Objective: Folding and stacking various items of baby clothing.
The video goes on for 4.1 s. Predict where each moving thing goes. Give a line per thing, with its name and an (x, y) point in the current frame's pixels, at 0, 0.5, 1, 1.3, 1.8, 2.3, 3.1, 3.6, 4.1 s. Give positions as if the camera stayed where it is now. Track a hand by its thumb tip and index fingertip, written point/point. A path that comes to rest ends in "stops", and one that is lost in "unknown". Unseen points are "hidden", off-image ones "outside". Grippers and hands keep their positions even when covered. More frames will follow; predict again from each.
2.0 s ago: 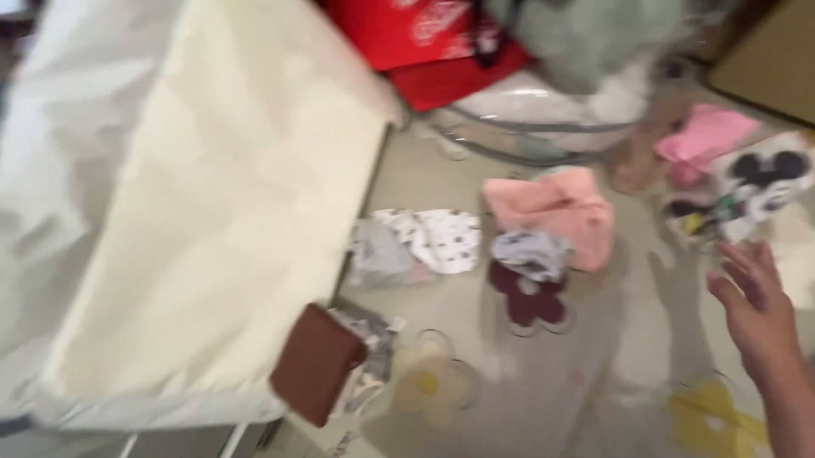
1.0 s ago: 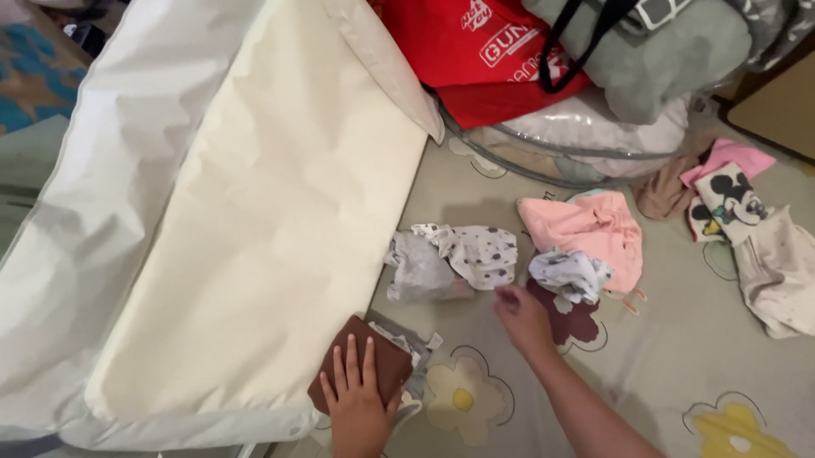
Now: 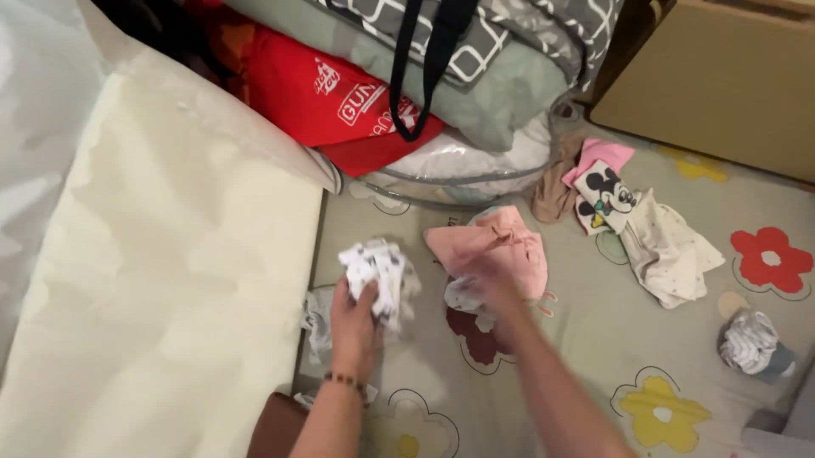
pink baby top with mint trim: (494, 247) (481, 238) outside outside hidden hidden hidden hidden hidden
white baby garment with dark spotted print: (379, 276) (375, 246) (375, 246) (375, 246) (375, 246) hidden hidden hidden hidden
right hand: (467, 281)/(458, 268) (509, 250)/(520, 227) unknown

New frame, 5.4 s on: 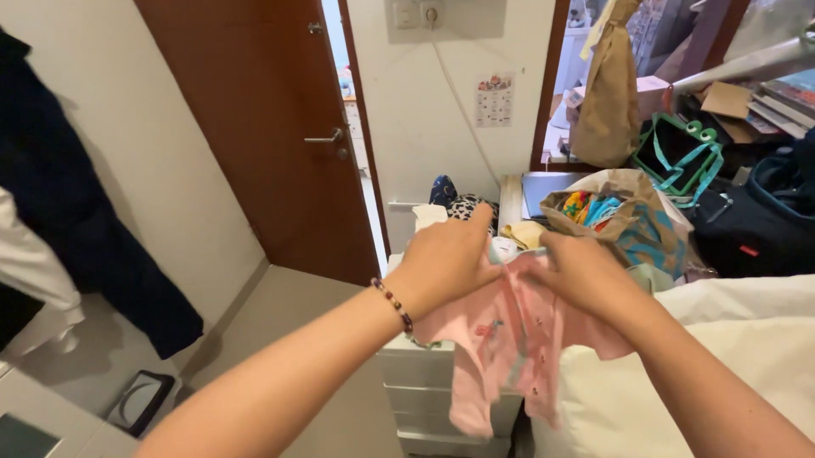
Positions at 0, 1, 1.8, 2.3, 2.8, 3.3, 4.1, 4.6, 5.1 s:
pink baby top with mint trim: (516, 331) (489, 216) (515, 208) (507, 215) (633, 318) outside (789, 456) outside (746, 434)
left hand: (508, 279)/(484, 228) (497, 182)/(526, 156) (494, 159)/(488, 151) (512, 164)/(523, 135) (667, 293)/(661, 302) (811, 438)/(798, 455) (780, 430)/(768, 441) (770, 432)/(763, 440) (729, 411)/(722, 410)
right hand: (531, 270)/(549, 252) (534, 191)/(562, 148) (557, 176)/(559, 173) (561, 193)/(563, 188) (729, 348)/(721, 338) outside outside outside outside

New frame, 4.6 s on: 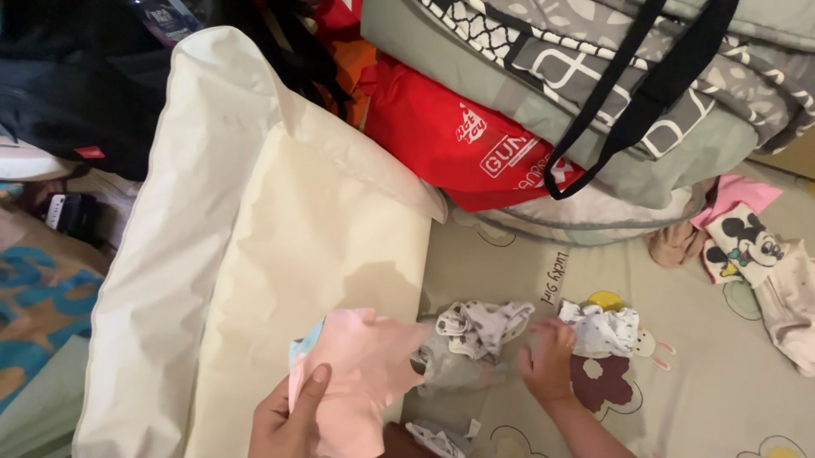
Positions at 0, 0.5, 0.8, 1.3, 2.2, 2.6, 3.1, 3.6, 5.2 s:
pink baby top with mint trim: (357, 378) (311, 414) outside outside hidden hidden hidden hidden hidden
white baby garment with dark spotted print: (483, 326) (470, 324) (504, 300) hidden hidden hidden hidden hidden hidden
left hand: (323, 371)/(335, 362) (264, 435)/(272, 410) outside unknown
right hand: (518, 350)/(522, 326) (509, 313)/(503, 293) (494, 320)/(489, 265) unknown

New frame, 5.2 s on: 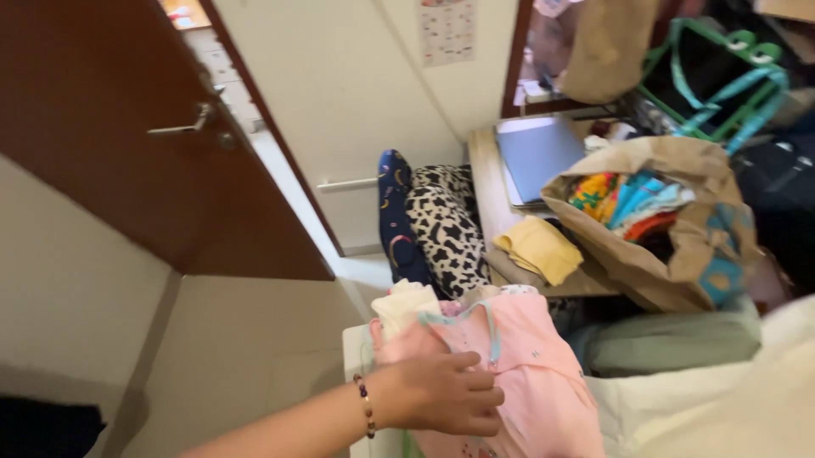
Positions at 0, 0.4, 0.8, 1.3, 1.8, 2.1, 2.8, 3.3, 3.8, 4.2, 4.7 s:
pink baby top with mint trim: (516, 375) (470, 399) (459, 387) (476, 392) (472, 384) (460, 381) (454, 377) (474, 377) (469, 374) (459, 377) (498, 383)
left hand: (473, 417)/(475, 418) (474, 359)/(482, 355) (488, 360)/(490, 337) (490, 337)/(500, 338) (506, 423)/(487, 415) (534, 440)/(550, 424) (546, 444)/(551, 425) (526, 448)/(549, 422) (522, 444)/(541, 421) (530, 438)/(533, 429) (472, 345)/(471, 327)

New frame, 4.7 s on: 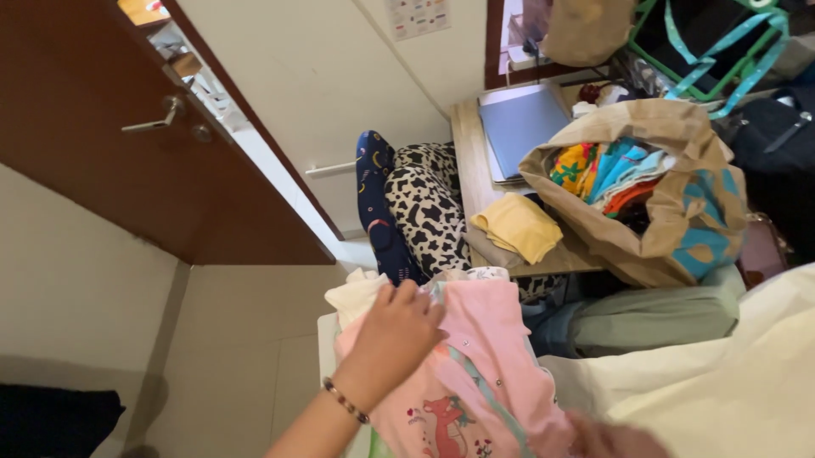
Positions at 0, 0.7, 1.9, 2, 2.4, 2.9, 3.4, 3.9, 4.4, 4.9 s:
pink baby top with mint trim: (465, 375) (422, 398) (403, 407) (404, 410) (410, 411) (421, 395) (448, 403) (588, 353) (515, 401) (513, 402)
left hand: (439, 335)/(439, 316) (390, 378)/(391, 370) (379, 381)/(386, 375) (389, 384)/(387, 372) (390, 381)/(399, 349) (363, 366)/(336, 347) (352, 411)/(338, 410) (471, 295)/(476, 275) (428, 386)/(442, 367) outside

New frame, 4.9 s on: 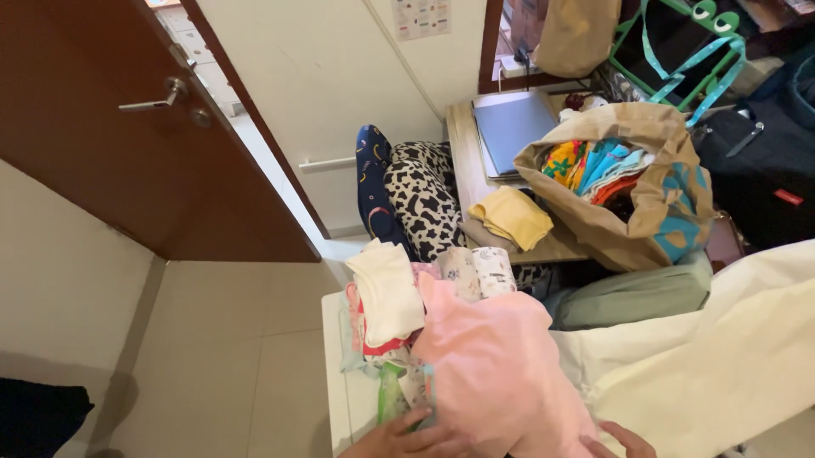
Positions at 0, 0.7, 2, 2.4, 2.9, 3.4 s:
pink baby top with mint trim: (497, 375) (500, 349) (511, 340) (514, 353) (526, 357) (516, 361)
left hand: (433, 448)/(464, 442) (448, 358)/(439, 374) (466, 285)/(459, 264) (486, 302)/(489, 298) (489, 335)/(492, 305) (499, 329)/(464, 313)
right hand: (599, 448)/(591, 436) (621, 364)/(604, 365) (555, 270)/(555, 275) (584, 317)/(595, 308) (592, 328)/(583, 309) (573, 326)/(583, 325)

